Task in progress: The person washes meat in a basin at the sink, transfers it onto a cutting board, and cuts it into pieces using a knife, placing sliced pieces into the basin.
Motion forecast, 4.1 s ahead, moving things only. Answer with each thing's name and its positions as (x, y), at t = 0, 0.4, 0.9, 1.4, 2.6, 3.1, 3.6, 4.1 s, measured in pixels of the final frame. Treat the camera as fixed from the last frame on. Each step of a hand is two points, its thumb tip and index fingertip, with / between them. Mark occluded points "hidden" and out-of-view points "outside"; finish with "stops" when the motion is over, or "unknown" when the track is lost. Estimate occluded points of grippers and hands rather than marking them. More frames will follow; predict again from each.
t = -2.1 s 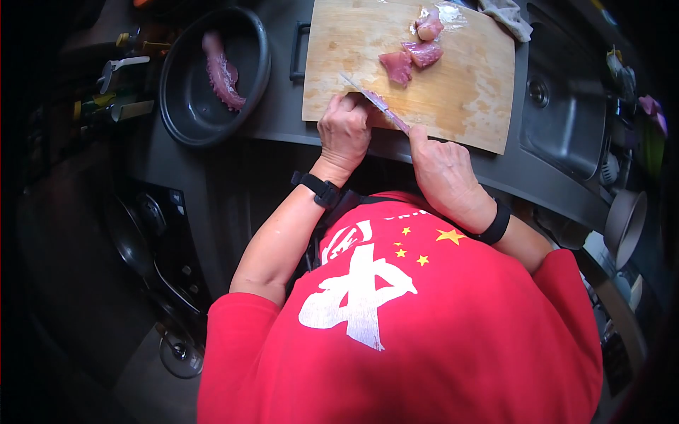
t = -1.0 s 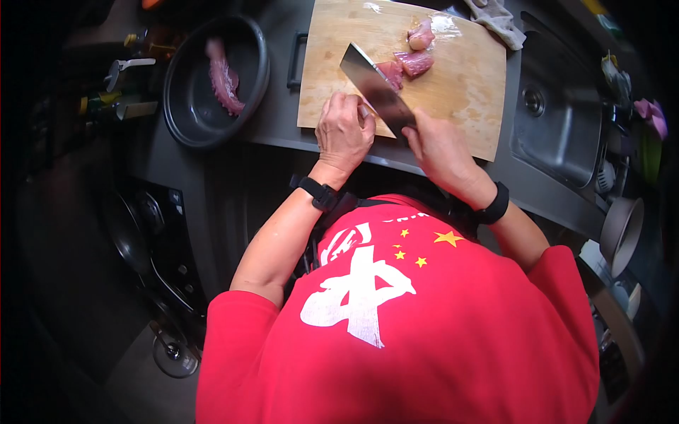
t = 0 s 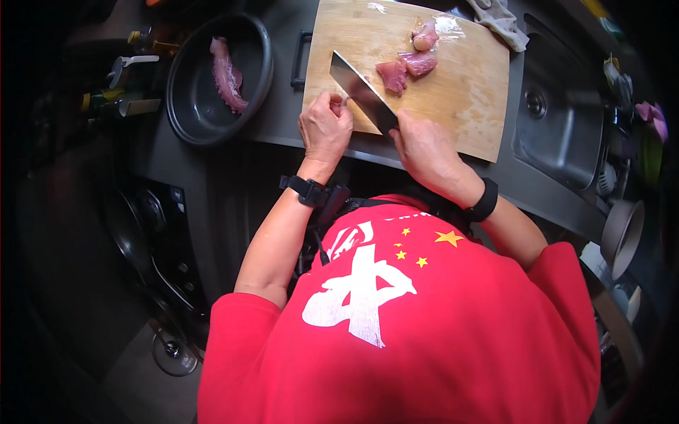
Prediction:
steel cleaver: (365, 92) (372, 78) (388, 85) (402, 130) (379, 113) (351, 100) (390, 93) (377, 110)
small pork piece cut into strips: (341, 103) (339, 94) (348, 94) (339, 106) (348, 107) stops
left hand: (341, 103)/(338, 98) (335, 101)/(333, 94) (351, 81)/(371, 77) (337, 103)/(337, 88) (353, 121)/(356, 104) (355, 120)/(357, 112) (355, 122)/(359, 106) (353, 125)/(355, 119)
right hand: (395, 129)/(404, 125) (400, 111)/(406, 106) (407, 107)/(402, 112) (435, 156)/(442, 150) (433, 129)/(436, 128) (401, 114)/(405, 112) (428, 123)/(438, 119) (421, 129)/(428, 126)

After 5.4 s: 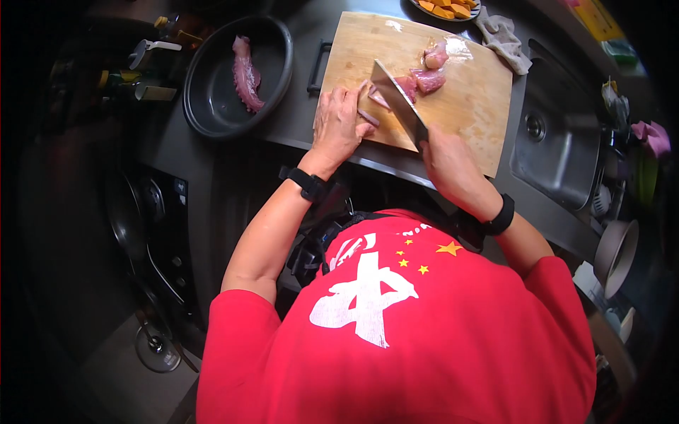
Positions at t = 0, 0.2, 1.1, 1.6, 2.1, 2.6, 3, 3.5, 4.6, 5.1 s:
steel cleaver: (399, 103) (422, 108) (410, 125) (304, 93) (424, 91) (455, 124) (446, 120) (446, 117) (442, 118) (438, 114)
small pork piece cut into strips: (370, 109) (375, 105) (375, 108) (276, 65) stops
dark pink pork chunk: (405, 88) (405, 88) (405, 88) (405, 88) (405, 88) (410, 88) (405, 95) (412, 103) stops
left hand: (368, 126)/(365, 85) (374, 119)/(367, 77) (372, 124)/(368, 95) (277, 69)/(264, 59) (273, 63)/(271, 53) (415, 101)/(409, 76) (402, 101)/(394, 83) (402, 106)/(412, 85) (406, 100)/(401, 93) (417, 109)/(408, 91)
right hand: (429, 144)/(432, 141) (443, 142)/(452, 143) (422, 151)/(425, 157) (326, 119)/(337, 123) (437, 125)/(436, 124) (466, 161)/(468, 161) (461, 157)/(465, 155) (461, 153)/(465, 151) (458, 155)/(463, 153) (456, 159)/(464, 157)

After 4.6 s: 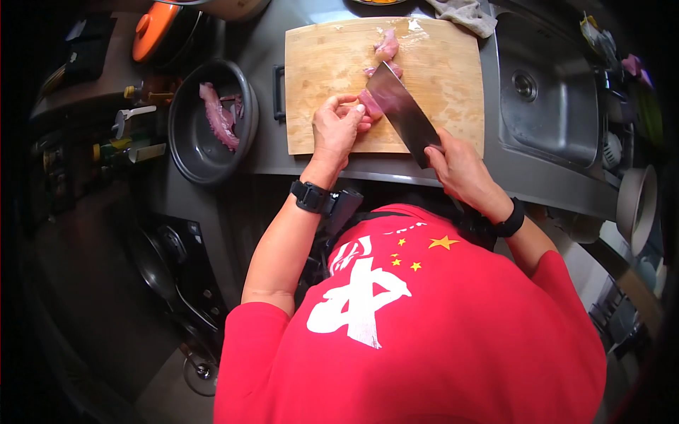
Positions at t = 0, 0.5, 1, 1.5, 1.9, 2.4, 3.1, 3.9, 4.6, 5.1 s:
steel cleaver: (403, 112) (395, 111) (389, 113) (380, 102) (373, 100) (376, 109) (376, 102) (379, 111) (361, 92) (350, 66)
left hand: (363, 104)/(359, 97) (376, 110)/(364, 94) (379, 111)/(364, 99) (376, 108)/(363, 102) (376, 111)/(362, 102) (378, 109)/(365, 102) (379, 108)/(366, 99) stops
right hand: (428, 147)/(435, 142) (426, 153)/(434, 148) (423, 154)/(429, 152) (418, 143)/(420, 138) (413, 138)/(414, 134) (418, 148)/(418, 146) (417, 143)/(418, 137) (422, 147)/(424, 147) (400, 126)/(404, 124) (387, 90)/(390, 89)

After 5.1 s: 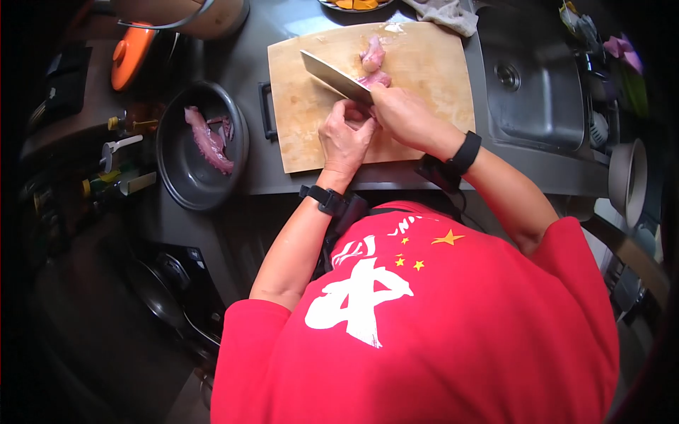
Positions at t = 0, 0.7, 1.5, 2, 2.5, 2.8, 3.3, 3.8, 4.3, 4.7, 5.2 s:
steel cleaver: (339, 79) (383, 106) (377, 109) (363, 118) (355, 140) (353, 138) (357, 104) (346, 133) (315, 121) (344, 111) (341, 138)
dark pink pork chunk: (359, 110) (355, 121) (328, 121) (343, 133) (343, 131) (343, 129) (342, 133) (337, 135) (330, 133) (338, 137) (336, 135)
left hand: (373, 115)/(357, 104) (348, 114)/(344, 101) (326, 117)/(327, 111) (337, 136)/(340, 128) (339, 142)/(345, 129) (337, 143)/(347, 128) (342, 138)/(342, 130) (334, 141)/(339, 132) (330, 143)/(332, 133) (335, 143)/(336, 134) (327, 143)/(331, 133)
right hand: (379, 101)/(381, 99) (412, 137)/(420, 137) (404, 142)/(411, 135) (398, 150)/(405, 143) (399, 170)/(400, 169) (396, 169)/(399, 168) (394, 136)/(396, 130) (395, 160)/(396, 157) (362, 141)/(364, 138) (392, 137)/(386, 125) (390, 158)/(392, 155)

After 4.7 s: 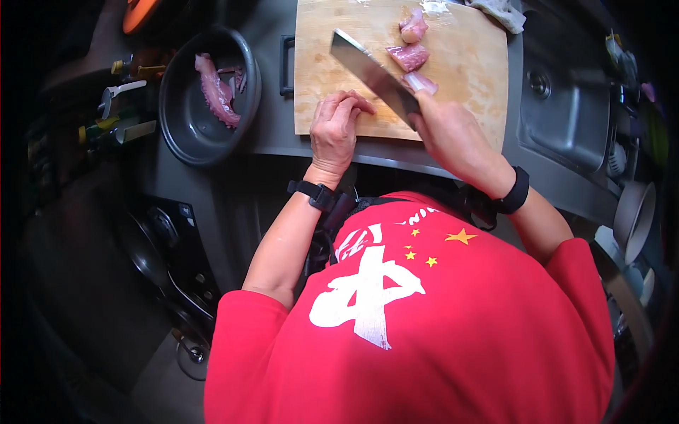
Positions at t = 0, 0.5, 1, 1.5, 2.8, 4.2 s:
steel cleaver: (376, 77) (367, 106) (376, 76) (456, 92) (445, 105) (421, 89)
dark pink pork chunk: (363, 104) (360, 102) (357, 106) (376, 90) (413, 93) (415, 95)
left hand: (358, 110)/(362, 100) (349, 109)/(355, 98) (354, 107)/(355, 103) (366, 96)/(365, 77) (404, 112)/(410, 95) (408, 104)/(408, 94)
right hand: (424, 115)/(419, 101) (417, 138)/(420, 135) (411, 114)/(412, 97) (478, 133)/(484, 132) (475, 152)/(481, 148) (459, 129)/(461, 128)

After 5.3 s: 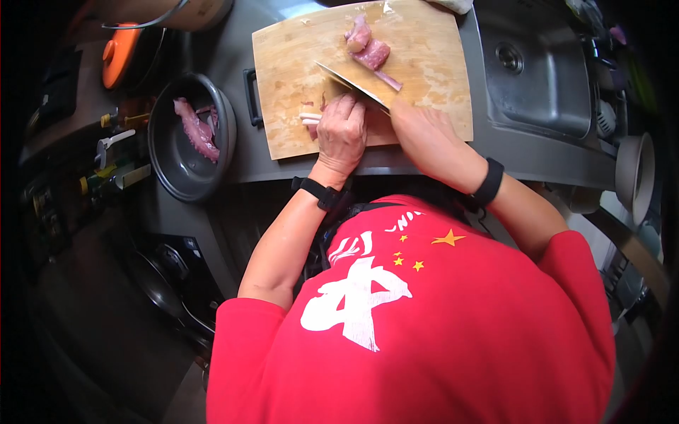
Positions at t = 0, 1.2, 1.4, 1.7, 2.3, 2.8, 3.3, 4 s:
steel cleaver: (356, 88) (372, 98) (365, 95) (338, 73) (377, 60) (390, 58) (388, 107) (451, 103)
dark pink pork chunk: (366, 102) (364, 103) (361, 102) (363, 101) (354, 104) (354, 104) (348, 103) (350, 110)
left hand: (361, 111)/(363, 99) (365, 109)/(362, 97) (363, 107)/(362, 95) (364, 108)/(361, 96) (325, 93)/(325, 86) (330, 98)/(335, 98) (353, 118)/(360, 108) (312, 117)/(309, 102)
right hand: (403, 122)/(405, 120) (419, 131)/(419, 127) (414, 130)/(414, 125) (385, 104)/(385, 100) (403, 95)/(406, 96) (417, 89)/(422, 89) (436, 136)/(436, 134) (465, 129)/(464, 131)

